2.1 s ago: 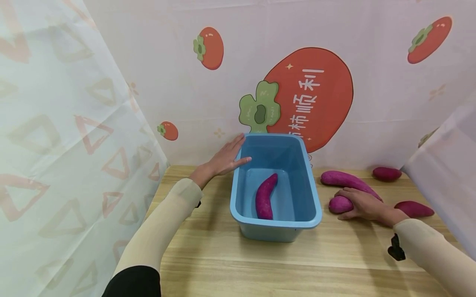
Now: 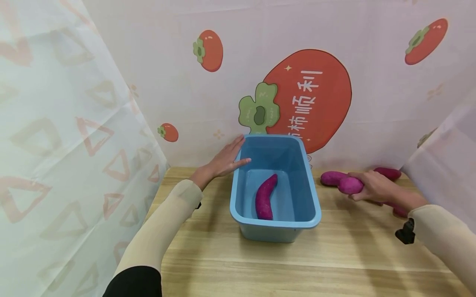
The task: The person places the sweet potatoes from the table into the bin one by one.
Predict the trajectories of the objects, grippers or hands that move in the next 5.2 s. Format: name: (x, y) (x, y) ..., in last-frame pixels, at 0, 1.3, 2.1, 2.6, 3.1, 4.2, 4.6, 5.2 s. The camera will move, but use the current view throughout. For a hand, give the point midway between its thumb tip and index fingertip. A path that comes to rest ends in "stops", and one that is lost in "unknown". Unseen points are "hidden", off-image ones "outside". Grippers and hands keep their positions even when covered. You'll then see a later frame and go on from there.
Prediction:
plump tapered purple sweet potato: (359, 188) (353, 169) (345, 163) (339, 163) (335, 161) (318, 157) (311, 159) (299, 161)
right hand: (349, 190) (342, 176) (333, 172) (329, 171) (324, 168) (308, 166) (302, 167) (292, 170)

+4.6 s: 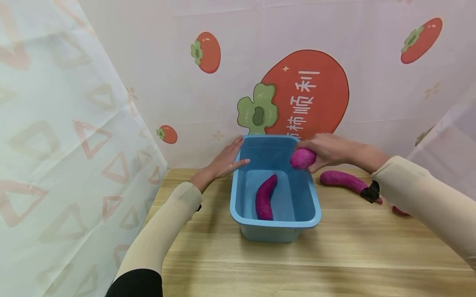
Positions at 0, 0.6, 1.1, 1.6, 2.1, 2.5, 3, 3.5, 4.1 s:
plump tapered purple sweet potato: (309, 158) (298, 161) (286, 166) (275, 171) (269, 175) (265, 178) (263, 180) (263, 183) (281, 213)
right hand: (301, 167) (291, 170) (279, 176) (268, 180) (261, 183) (257, 185) stops

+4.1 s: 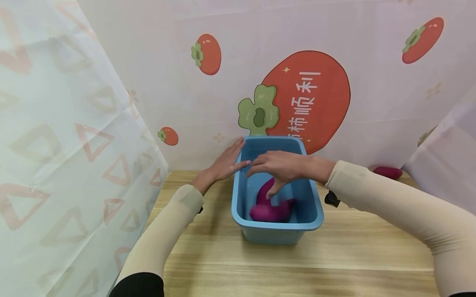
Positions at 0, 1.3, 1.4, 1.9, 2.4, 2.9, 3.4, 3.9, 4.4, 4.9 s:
right hand: (257, 188) (275, 175) (278, 174) (289, 169) (298, 166) (307, 162) (315, 161) (319, 160) (324, 161) (326, 163)

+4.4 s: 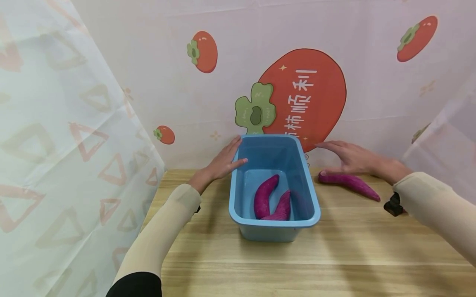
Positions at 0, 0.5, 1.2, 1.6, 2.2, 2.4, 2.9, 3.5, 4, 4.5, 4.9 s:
right hand: (320, 159) (323, 161) (324, 163) (323, 165) (322, 166) (323, 168) (323, 170) (321, 173) (320, 174) stops

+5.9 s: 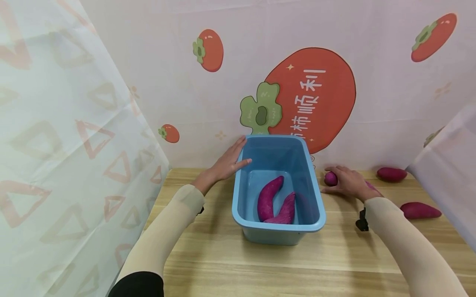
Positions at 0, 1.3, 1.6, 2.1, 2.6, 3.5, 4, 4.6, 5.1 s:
long slender purple sweet potato: (355, 182) (357, 180) (358, 180) (364, 176) (366, 173) (367, 168) (368, 167) (368, 164) (368, 162)
right hand: (325, 180) (331, 181) (332, 180) (335, 177) (336, 175) (336, 170) (336, 170) (336, 168) (334, 166)

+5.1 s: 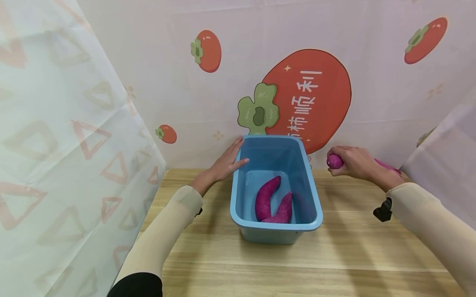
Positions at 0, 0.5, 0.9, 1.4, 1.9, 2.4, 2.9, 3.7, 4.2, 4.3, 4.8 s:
long slender purple sweet potato: (363, 162) (362, 160) (360, 158) (358, 157) (355, 155) (352, 153) (347, 153) (338, 153) (332, 153) (330, 154) (323, 155)
right hand: (330, 166) (329, 166) (328, 166) (324, 164) (321, 163) (318, 162) (313, 164) (303, 167) (297, 170) (296, 170) (290, 173)

